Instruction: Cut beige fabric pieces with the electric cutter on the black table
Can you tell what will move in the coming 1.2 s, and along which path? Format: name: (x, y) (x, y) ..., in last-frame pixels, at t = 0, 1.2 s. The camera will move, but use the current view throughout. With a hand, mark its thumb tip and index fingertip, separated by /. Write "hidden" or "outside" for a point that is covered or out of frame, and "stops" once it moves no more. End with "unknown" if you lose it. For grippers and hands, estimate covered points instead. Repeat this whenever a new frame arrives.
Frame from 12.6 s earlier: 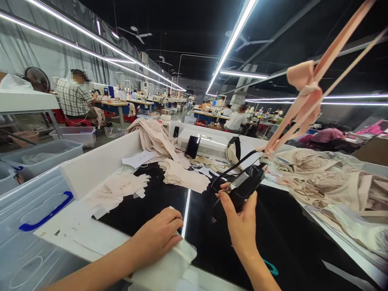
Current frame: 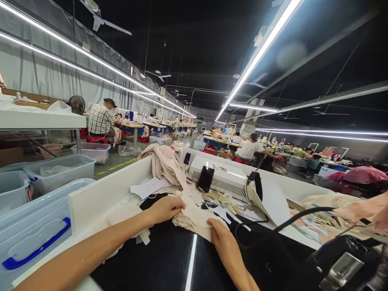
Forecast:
left hand: (179, 210)/(185, 212) (190, 205)/(191, 197)
right hand: (214, 227)/(205, 222) (210, 255)/(198, 234)

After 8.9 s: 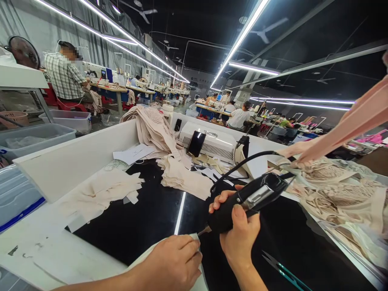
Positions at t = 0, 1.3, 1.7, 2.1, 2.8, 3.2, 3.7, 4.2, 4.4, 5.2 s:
black electric cutter: (249, 202) (248, 203) (248, 203) (248, 203) (240, 204) (239, 201) (280, 234) (286, 248) (285, 250) (280, 252)
beige fabric piece: (179, 267) (177, 266) (176, 266) (176, 266) (174, 266) (172, 260) (174, 259) (156, 250) stops
left hand: (202, 265)/(198, 261) (198, 263)/(194, 256) (198, 265)/(194, 256) (198, 266)/(194, 256) (201, 261)/(195, 252) (196, 258)/(190, 256) (182, 251)/(186, 243) outside outside outside/(200, 289)
right hand: (234, 200)/(237, 190) (232, 201)/(236, 191) (231, 200)/(236, 191) (229, 199)/(235, 191) (222, 201)/(228, 192) (225, 201)/(231, 191) (261, 231)/(266, 218) (265, 249)/(269, 231) (262, 251)/(267, 233) (258, 254)/(263, 232)

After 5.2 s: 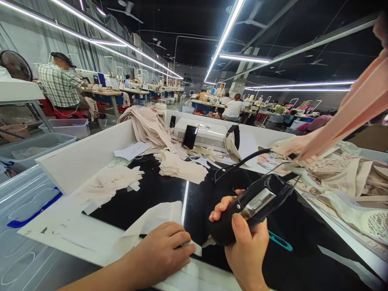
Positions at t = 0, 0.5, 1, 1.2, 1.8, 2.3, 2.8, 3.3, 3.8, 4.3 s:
black electric cutter: (250, 208) (248, 208) (257, 218) (253, 216) (258, 216) (240, 201) (237, 202) (247, 209) (248, 211) (246, 213)
left hand: (191, 255)/(196, 249) (191, 256)/(196, 249) (191, 256)/(197, 249) (191, 256)/(196, 248) (183, 252)/(189, 246) (184, 250)/(188, 249) stops
right hand: (232, 210)/(237, 196) (228, 209)/(235, 198) (235, 220)/(240, 203) (231, 216)/(237, 203) (237, 216)/(243, 204) (221, 200)/(229, 190) (217, 201)/(225, 191) (227, 204)/(236, 196) (227, 210)/(234, 198) (225, 212)/(232, 200)

